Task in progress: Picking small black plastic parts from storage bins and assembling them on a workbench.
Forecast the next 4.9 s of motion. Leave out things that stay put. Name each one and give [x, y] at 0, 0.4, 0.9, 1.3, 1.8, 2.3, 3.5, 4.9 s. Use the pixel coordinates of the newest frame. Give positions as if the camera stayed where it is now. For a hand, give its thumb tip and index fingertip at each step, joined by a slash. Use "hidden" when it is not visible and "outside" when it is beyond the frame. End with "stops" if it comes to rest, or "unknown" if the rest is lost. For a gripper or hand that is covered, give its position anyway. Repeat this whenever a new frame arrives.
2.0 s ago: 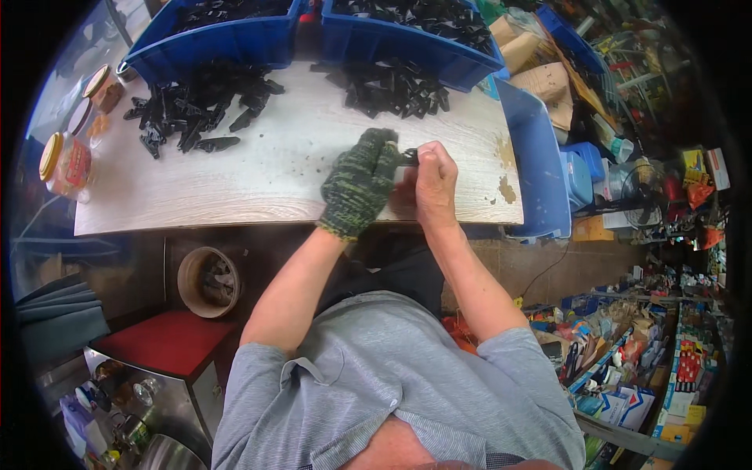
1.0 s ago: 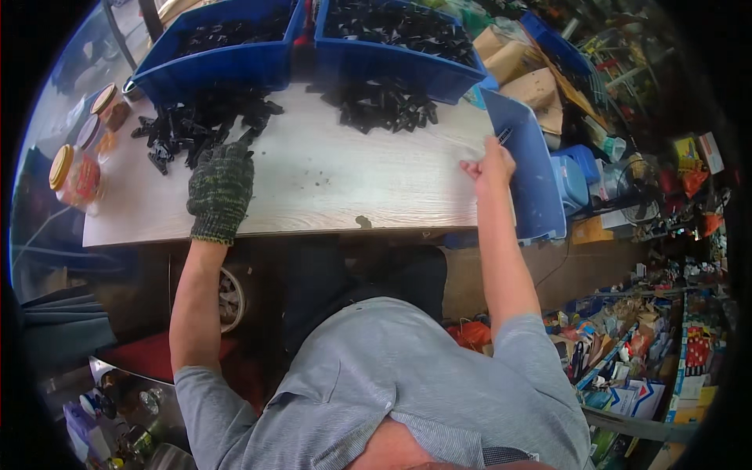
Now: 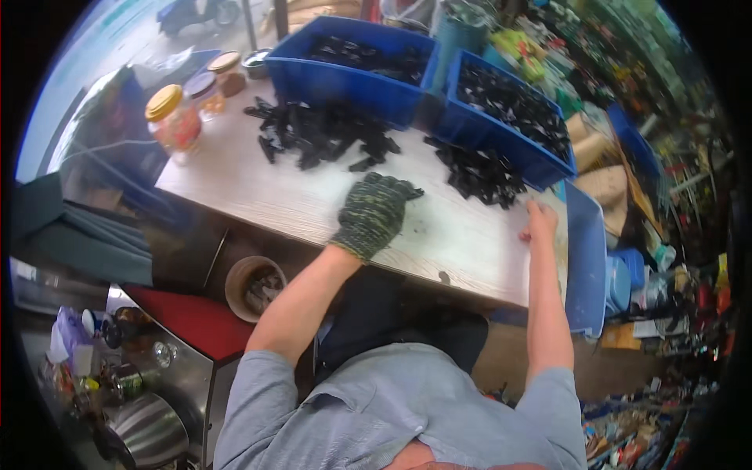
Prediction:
black plastic clip: [414, 193] [404, 196] [431, 214] [455, 231] [466, 233] [494, 225] hidden hidden
small black plastic clip piece: [494, 211] [468, 224] [461, 229] [475, 226] hidden hidden hidden hidden
black plastic clip: [363, 164] [363, 164] [363, 164] [363, 164] [363, 164] hidden [420, 203] [420, 203]
small black plastic clip piece: hidden hidden hidden hidden hidden hidden [489, 197] [463, 224]
left hand: [403, 203]/[411, 183] [449, 233]/[457, 216] [429, 209]/[428, 194] [442, 231]/[441, 223] [458, 231]/[459, 216] [387, 170]/[378, 157] [409, 203]/[406, 180] [416, 207]/[419, 189]
right hand: [527, 200]/[526, 207] [462, 227]/[461, 234] [466, 223]/[457, 238] [484, 221]/[471, 230] [477, 227]/[468, 240] [514, 222]/[502, 234] [488, 199]/[493, 202] [472, 218]/[464, 233]

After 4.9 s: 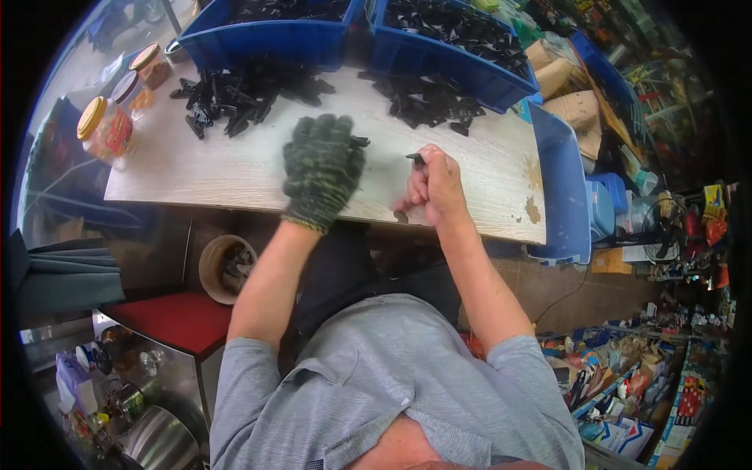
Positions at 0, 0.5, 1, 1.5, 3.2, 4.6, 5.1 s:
black plastic clip: [360, 142] [415, 167] [422, 165] [457, 153] hidden hidden hidden
black plastic clip: hidden hidden hidden hidden [359, 119] [387, 130] [429, 167]
small black plastic clip piece: hidden hidden hidden hidden [440, 140] [430, 153] [439, 154]
left hand: [357, 148]/[357, 127] [400, 167]/[397, 157] [411, 158]/[411, 145] [326, 111]/[332, 94] [402, 153]/[395, 138] [363, 129]/[364, 118] [413, 171]/[415, 156]
right hand: [425, 150]/[418, 167] [437, 148]/[425, 165] [431, 157]/[427, 176] [479, 149]/[468, 163] [443, 132]/[444, 149] [440, 140]/[431, 158] [454, 143]/[438, 158]

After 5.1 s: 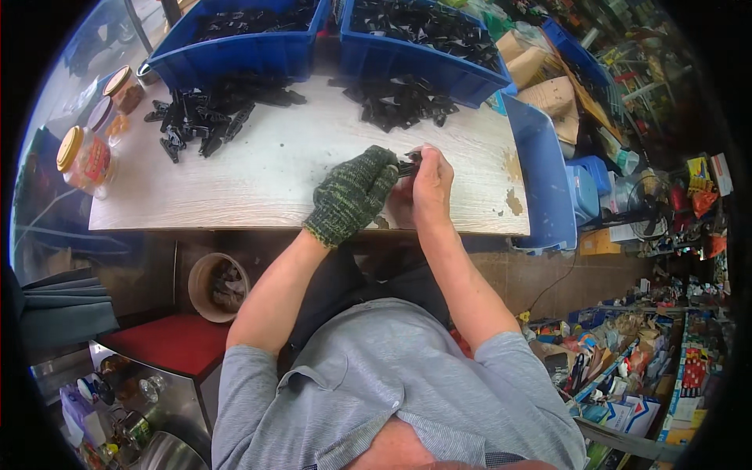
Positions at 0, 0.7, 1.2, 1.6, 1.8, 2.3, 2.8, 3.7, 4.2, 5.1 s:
black plastic clip: [404, 169] [411, 166] [419, 165] [498, 136] hidden hidden hidden hidden hidden hidden
black plastic clip: hidden hidden hidden hidden hidden hidden hidden hidden [329, 137] [426, 161]
small black plastic clip piece: hidden hidden hidden hidden hidden [439, 124] [418, 148] [417, 153] [420, 153] hidden
left hand: [389, 175]/[390, 160] [399, 165]/[393, 144] [407, 169]/[401, 145] [410, 179]/[402, 156] [412, 180]/[405, 159] [414, 181]/[405, 160] [407, 153]/[405, 146] [317, 118]/[305, 101] [314, 148]/[314, 132] [415, 165]/[409, 144]
right hand: [427, 143]/[413, 159] [423, 152]/[420, 176] [427, 151]/[422, 173] [505, 131]/[496, 136] [492, 125]/[488, 130] [436, 113]/[436, 115] [422, 144]/[422, 149] [425, 141]/[419, 160] [431, 142]/[417, 157] [434, 154]/[431, 171]

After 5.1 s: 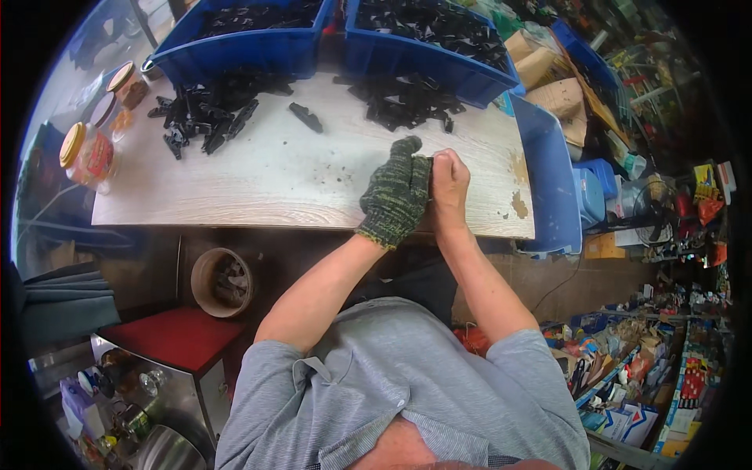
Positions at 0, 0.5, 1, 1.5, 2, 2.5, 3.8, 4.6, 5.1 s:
black plastic clip: [430, 162] [424, 167] [423, 160] [425, 161] [513, 144] stops
black plastic clip: [305, 116] [305, 116] [305, 116] [305, 116] [315, 117] [323, 117] [328, 132] [400, 164] [419, 157]
small black plastic clip piece: hidden hidden hidden hidden hidden [443, 121] [404, 156] [417, 154] hidden
left hand: [418, 165]/[413, 144] [416, 169]/[409, 150] [406, 171]/[403, 151] [406, 173]/[401, 151] [324, 125]/[307, 113] [326, 131]/[322, 128] [394, 151]/[392, 139] [385, 171]/[381, 155] [410, 159]/[406, 144]
right hand: [438, 155]/[434, 172] [434, 155]/[426, 161] [417, 167]/[417, 149] [421, 166]/[421, 156] [523, 140]/[522, 147] [442, 121]/[452, 130] [407, 148]/[404, 162] [427, 144]/[417, 161] [427, 143]/[422, 164]

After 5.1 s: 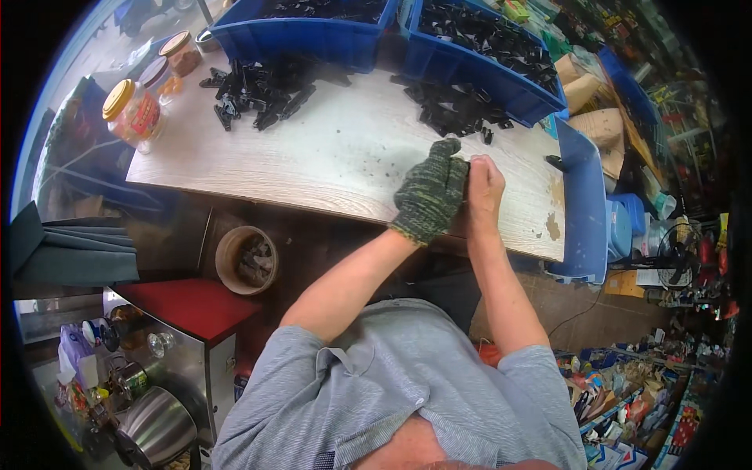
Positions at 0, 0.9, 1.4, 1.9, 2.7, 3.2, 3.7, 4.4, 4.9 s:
black plastic clip: [466, 166] [567, 175] hidden hidden hidden hidden hidden hidden hidden
black plastic clip: hidden hidden [380, 116] [354, 128] [354, 128] [409, 140] [449, 170] [445, 172] [498, 161]
small black plastic clip piece: [486, 135] [486, 135] [488, 138] [485, 147] [443, 162] [459, 165] [456, 163] hidden hidden
left hand: [459, 166]/[456, 151] [325, 112]/[331, 91] [362, 132]/[376, 118] [401, 146]/[406, 124] [441, 154]/[438, 141] [399, 152]/[395, 138] [434, 162]/[436, 148] [282, 111]/[273, 97] [299, 117]/[307, 103]
right hand: [477, 153]/[469, 172] [581, 172]/[568, 175] [492, 133]/[498, 146] [488, 147]/[486, 155] [450, 152]/[444, 162] [472, 155]/[462, 173] [465, 156]/[459, 176] [467, 159]/[457, 168] [517, 156]/[503, 166]

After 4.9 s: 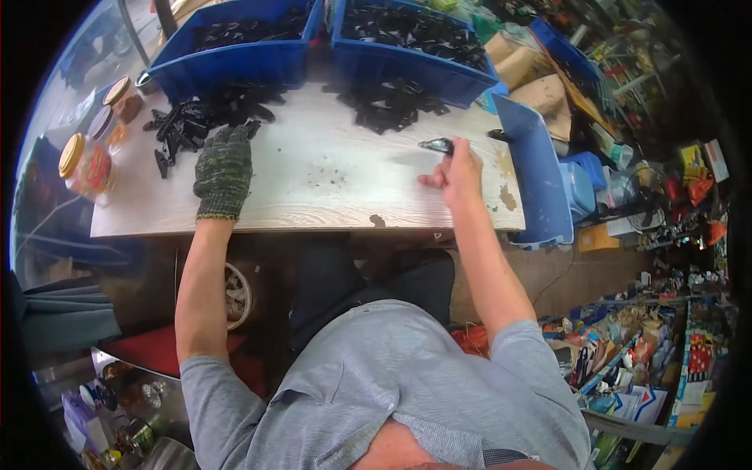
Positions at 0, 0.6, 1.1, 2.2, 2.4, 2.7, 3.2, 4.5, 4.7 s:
black plastic clip: [437, 146] [501, 130] stops
black plastic clip: [251, 128] [262, 133] hidden [287, 148] [287, 148] [287, 148] [325, 150] [405, 157] [474, 131]
small black plastic clip piece: hidden hidden [437, 112] [381, 147] [382, 152] [373, 166] [387, 157] hidden hidden
right hand: [456, 137]/[445, 149] [461, 120]/[462, 122] [440, 115]/[445, 118] [385, 146]/[386, 152] [378, 150]/[381, 161] [374, 151]/[375, 168] [395, 146]/[385, 163] [423, 146]/[410, 157] [491, 127]/[477, 130]

